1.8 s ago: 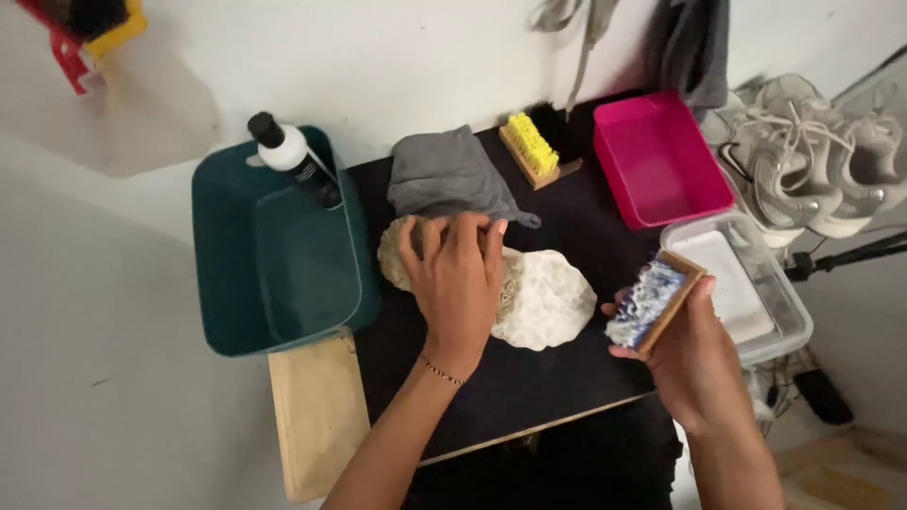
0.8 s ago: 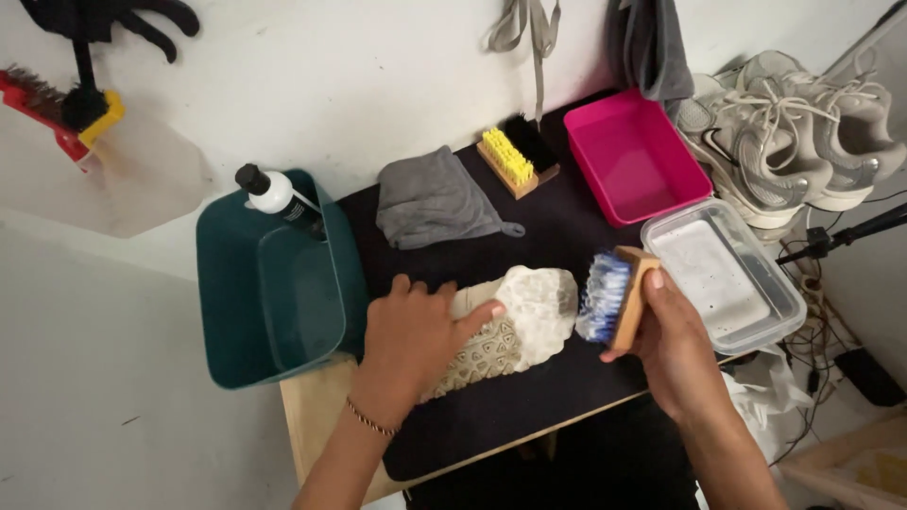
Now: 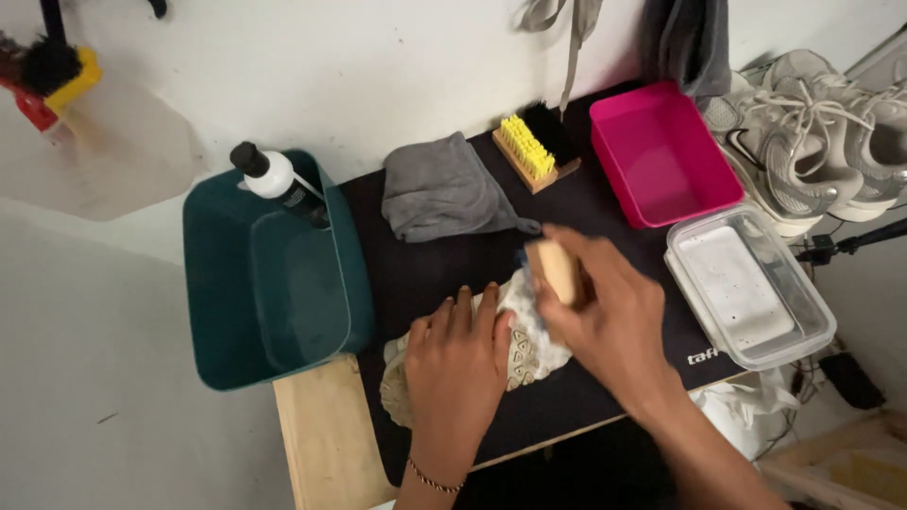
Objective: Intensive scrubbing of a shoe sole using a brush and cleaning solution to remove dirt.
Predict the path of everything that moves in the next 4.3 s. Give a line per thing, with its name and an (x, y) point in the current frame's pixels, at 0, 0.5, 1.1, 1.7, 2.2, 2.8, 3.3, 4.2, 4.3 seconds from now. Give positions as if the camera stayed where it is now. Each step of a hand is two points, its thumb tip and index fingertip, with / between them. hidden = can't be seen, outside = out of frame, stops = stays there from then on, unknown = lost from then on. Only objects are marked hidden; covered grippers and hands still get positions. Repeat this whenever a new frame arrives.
wooden brush with blue and white bristles: (550, 280) (564, 330) (564, 326) (538, 301) (522, 275) (550, 284) (569, 339) (575, 336) (576, 293)
right hand: (547, 283)/(550, 235) (559, 331)/(560, 289) (566, 335)/(556, 287) (531, 307)/(527, 257) (520, 263)/(511, 223) (559, 285)/(545, 236) (574, 339)/(556, 289) (583, 333)/(566, 283) (586, 288)/(576, 241)

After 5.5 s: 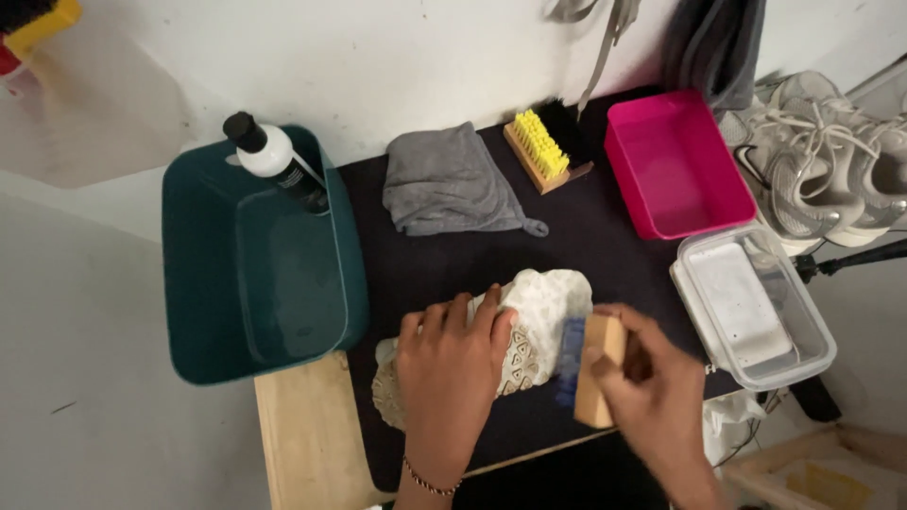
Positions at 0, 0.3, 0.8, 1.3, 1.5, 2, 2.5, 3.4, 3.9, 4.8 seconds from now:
wooden brush with blue and white bristles: (590, 368) (605, 288) (603, 359) (597, 272) (605, 302) (533, 295) (590, 348) (579, 354) (572, 337) (570, 366)
left hand: (513, 314)/(494, 292) (513, 317)/(496, 292) (512, 316)/(497, 293) (511, 327)/(498, 305) (509, 331)/(499, 308) stops
right hand: (597, 355)/(599, 313) (621, 267)/(621, 235) (614, 347)/(615, 297) (611, 257)/(598, 215) (615, 280)/(607, 253) (534, 289)/(522, 256) (578, 348)/(585, 313) (560, 329)/(568, 315) (545, 315)/(551, 287) (548, 347)/(549, 321)

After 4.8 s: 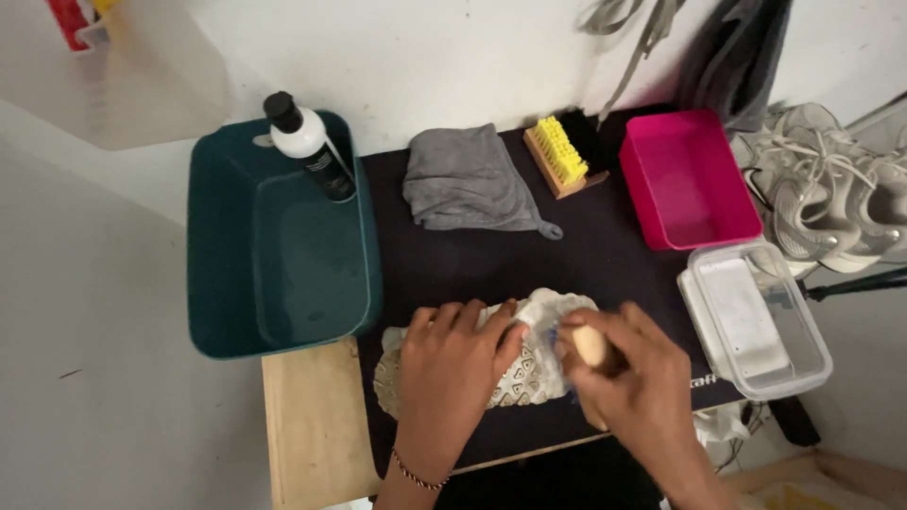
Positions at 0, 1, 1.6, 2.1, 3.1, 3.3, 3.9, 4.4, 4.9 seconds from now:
white sneaker with patterned sole: (486, 354) (484, 348) (486, 351) (487, 351) (493, 353) (493, 353) (470, 367) stops
wooden brush with blue and white bristles: (584, 366) (586, 332) (564, 283) (575, 325) (592, 233) (612, 237) (607, 254) (609, 265) (609, 265)
left hand: (522, 327)/(511, 309) (505, 401)/(489, 321) (505, 402)/(493, 322) (506, 407)/(495, 328) (514, 405)/(492, 316) (507, 411)/(490, 317) (484, 420)/(471, 327) (489, 417)/(464, 321) (488, 430)/(468, 340)
right hand: (563, 346)/(565, 321) (559, 324)/(572, 285) (536, 264)/(551, 235) (553, 298)/(558, 275) (600, 261)/(626, 223) (609, 264)/(642, 233) (586, 297)/(652, 229) (604, 247)/(609, 231) (494, 206)/(520, 184)

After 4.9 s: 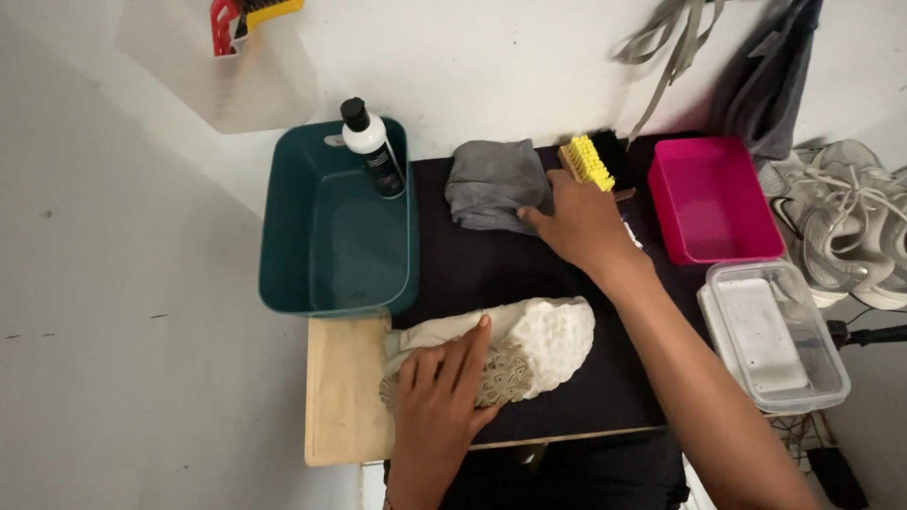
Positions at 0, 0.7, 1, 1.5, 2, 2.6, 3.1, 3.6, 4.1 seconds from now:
gray cleaning cloth: (500, 186) (500, 193) (517, 175) (513, 242) (511, 267) (564, 281) (566, 274) (522, 278) (581, 298)
left hand: (500, 415)/(486, 322) (500, 411)/(487, 324) (495, 410)/(487, 325) (480, 424)/(488, 343) (480, 419)/(489, 339) (480, 417)/(482, 335) (480, 420)/(484, 337) (483, 410)/(487, 327) (479, 411)/(484, 333)
right hand: (521, 211)/(546, 194) (516, 205)/(545, 204) (538, 155)/(535, 136) (532, 292)/(495, 263) (569, 301)/(566, 309) (637, 307)/(605, 300) (638, 281)/(608, 267) (584, 324)/(607, 339) (694, 319)/(656, 306)

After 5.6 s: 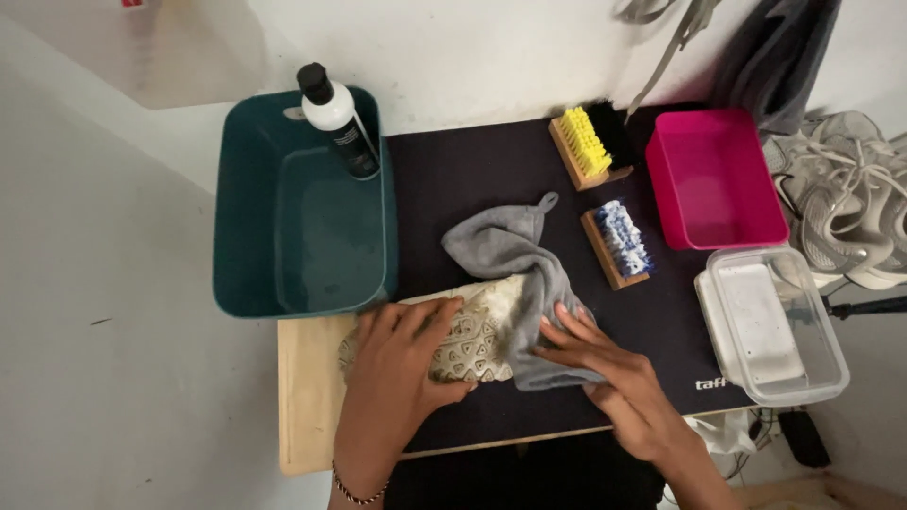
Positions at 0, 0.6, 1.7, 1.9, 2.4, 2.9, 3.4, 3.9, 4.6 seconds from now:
white sneaker with patterned sole: (453, 337) (458, 342) (453, 319) (452, 313) stops
gray cleaning cloth: (531, 286) (613, 281) (559, 297) (557, 305) (593, 337) (587, 300) (544, 319) (616, 286) (540, 293)
left hand: (471, 388)/(459, 300) (461, 393)/(451, 310) (478, 365)/(439, 294) (478, 356)/(436, 291) (473, 352)/(420, 283) (476, 354)/(419, 281) (482, 338)/(422, 287) (474, 350)/(410, 276) (478, 356)/(420, 277)
right hand: (591, 387)/(537, 352) (703, 323)/(667, 273) (565, 366)/(548, 331) (561, 373)/(556, 330) (649, 370)/(624, 334) (579, 338)/(589, 304) (536, 362)/(531, 365) (623, 312)/(629, 292) (552, 350)/(536, 303)

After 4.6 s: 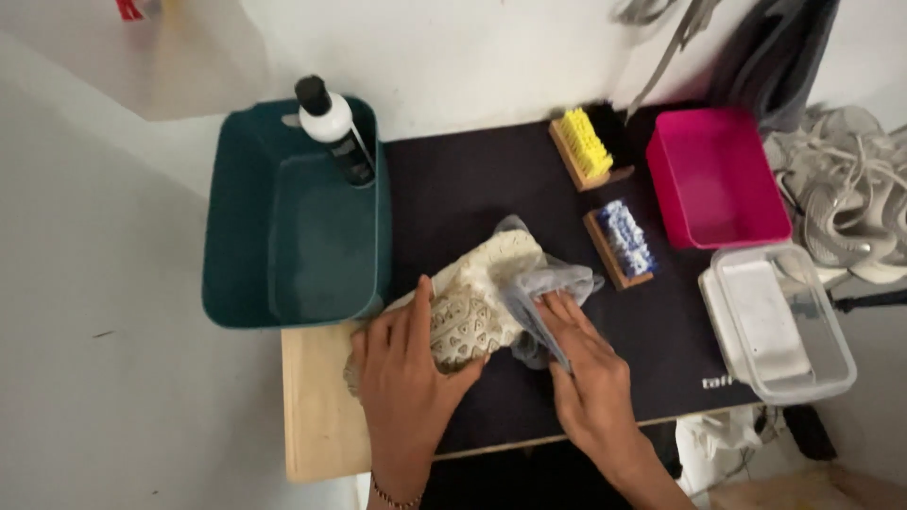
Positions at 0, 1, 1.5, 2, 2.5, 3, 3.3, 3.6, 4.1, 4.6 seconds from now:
white sneaker with patterned sole: (453, 312) (458, 337) stops
gray cleaning cloth: (544, 295) (622, 287) (539, 280) (545, 324) (632, 303) (541, 270) (530, 275) (538, 285) (586, 321) (551, 279)
left hand: (483, 359)/(423, 282) (480, 386)/(449, 314) (480, 392)/(455, 316) stops
right hand: (557, 352)/(540, 305) (595, 313)/(627, 277) (558, 330)/(536, 299) (585, 405)/(528, 373) (695, 320)/(680, 309) (558, 299)/(547, 255) (554, 318)/(507, 294) (586, 358)/(516, 316) (661, 370)/(618, 348) (567, 327)/(548, 282)

